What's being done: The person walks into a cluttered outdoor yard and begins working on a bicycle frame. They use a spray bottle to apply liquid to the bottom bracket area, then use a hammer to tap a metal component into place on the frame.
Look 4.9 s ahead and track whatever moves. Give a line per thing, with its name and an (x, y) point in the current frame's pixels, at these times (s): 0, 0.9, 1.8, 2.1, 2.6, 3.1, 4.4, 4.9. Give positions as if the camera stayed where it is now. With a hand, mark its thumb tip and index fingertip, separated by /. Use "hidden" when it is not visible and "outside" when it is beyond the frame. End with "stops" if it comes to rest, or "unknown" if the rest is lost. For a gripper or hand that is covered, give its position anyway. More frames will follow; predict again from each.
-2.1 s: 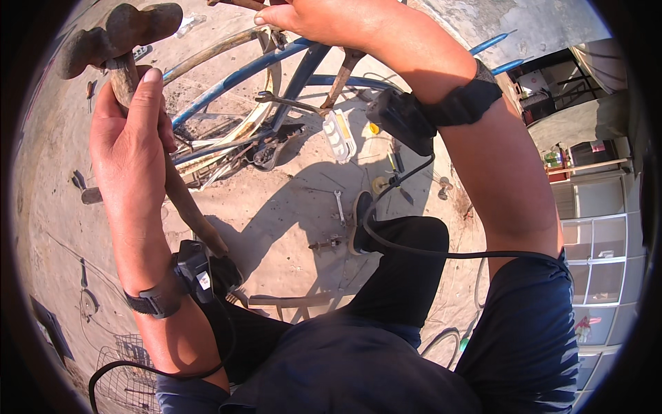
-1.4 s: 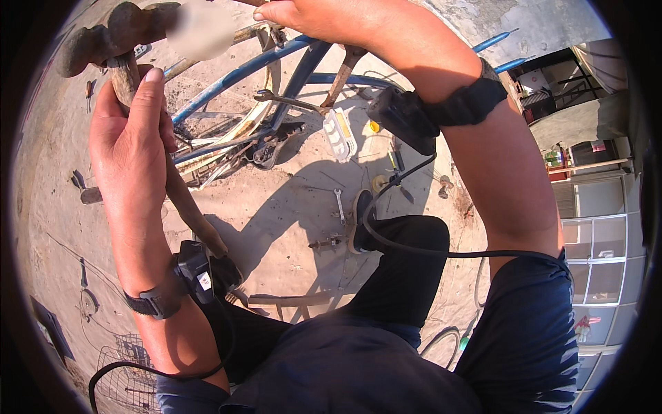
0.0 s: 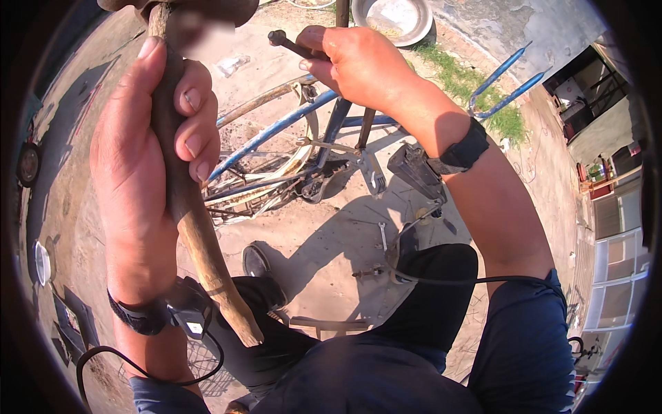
ball-peen hammer with wooden handle: (168, 98) (182, 116) (131, 118) (187, 130) (203, 126) (211, 135) (376, 13) (498, 35)
rusty metal punch: (316, 55) (308, 54) (312, 55) (313, 61) (338, 62) (378, 42) (400, 50) (393, 50)
left hand: (145, 49)/(213, 30) (170, 51)/(220, 38) (140, 64)/(191, 41) (184, 73)/(229, 63) (190, 86)/(239, 69) (199, 135)/(230, 120) (388, 29)/(368, 24) (496, 25)/(473, 3)
right hand: (312, 64)/(304, 49) (307, 65)/(308, 56) (311, 68)/(315, 60) (310, 71)/(304, 54) (339, 76)/(335, 62) (376, 16)/(382, 12) (409, 35)/(406, 37) (399, 38)/(396, 42)

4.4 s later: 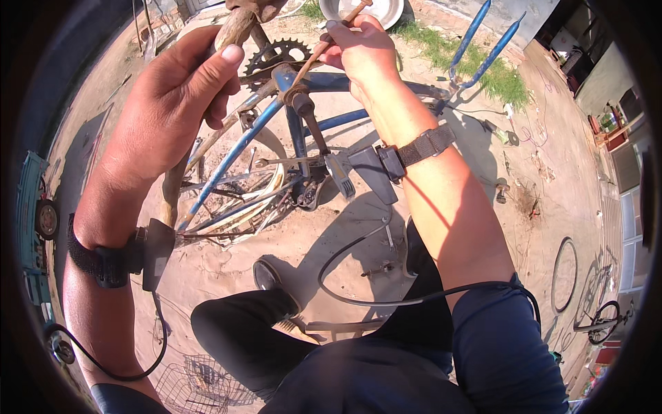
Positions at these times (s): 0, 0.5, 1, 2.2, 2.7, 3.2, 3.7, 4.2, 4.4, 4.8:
ball-peen hammer with wooden handle: (232, 36) outside outside (186, 21) (200, 185) (192, 200) stops
rusty metal punch: (327, 43) (320, 46) (311, 46) (343, 69) hidden hidden hidden hidden hidden hidden
left hand: (236, 50)/(241, 45) outside outside (199, 40)/(189, 23) (205, 198)/(202, 180) (196, 214)/(191, 194) unknown
right hand: (330, 24)/(330, 27) (320, 32)/(322, 36) (310, 33)/(314, 36) (338, 44)/(335, 54) (300, 83)/(317, 106) (306, 80)/(314, 97) (304, 81)/(317, 91) (301, 90)/(325, 98) (303, 79)/(322, 100) (298, 78)/(311, 95)

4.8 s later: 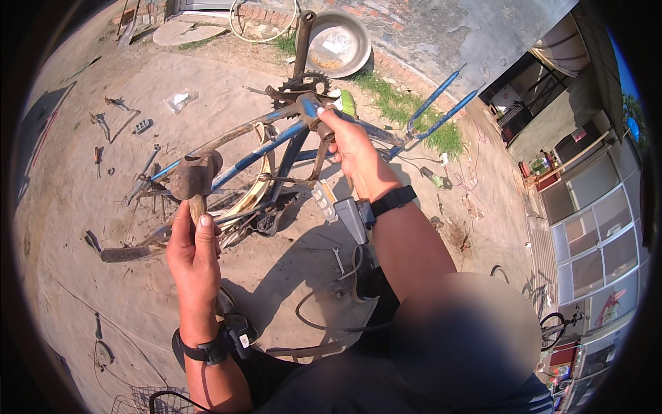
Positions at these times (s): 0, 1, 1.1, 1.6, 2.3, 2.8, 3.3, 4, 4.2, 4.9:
right hand: (319, 109)/(320, 126) (316, 110)/(317, 128) (316, 112)/(317, 127) (308, 123)/(332, 128) (311, 118)/(333, 129) (318, 110)/(318, 129) (312, 120)/(330, 131) (308, 124)/(334, 125) (313, 116)/(328, 133) (314, 117)/(329, 133)

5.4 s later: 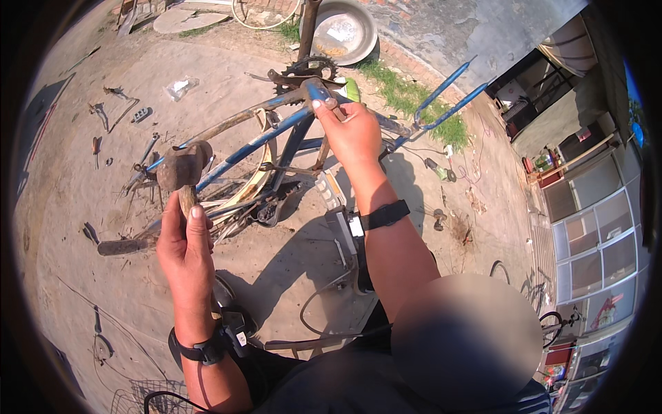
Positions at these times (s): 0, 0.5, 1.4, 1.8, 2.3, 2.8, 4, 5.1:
right hand: (317, 110)/(340, 116) (318, 107)/(342, 116) (318, 104)/(342, 116) (317, 106)/(340, 115) (316, 107)/(338, 117) (315, 117)/(341, 116) (423, 65)/(390, 93) (407, 71)/(381, 94)

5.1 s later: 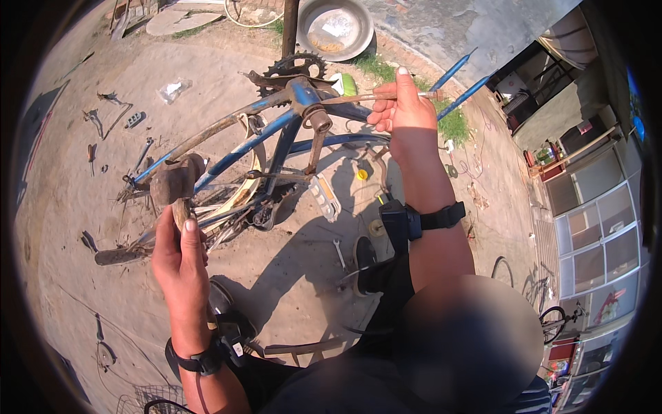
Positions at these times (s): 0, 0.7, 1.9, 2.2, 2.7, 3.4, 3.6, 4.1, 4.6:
right hand: (403, 65)/(374, 92) (381, 65)/(365, 90) (307, 119)/(326, 123) (302, 123)/(329, 123) (303, 118)/(330, 112) stops

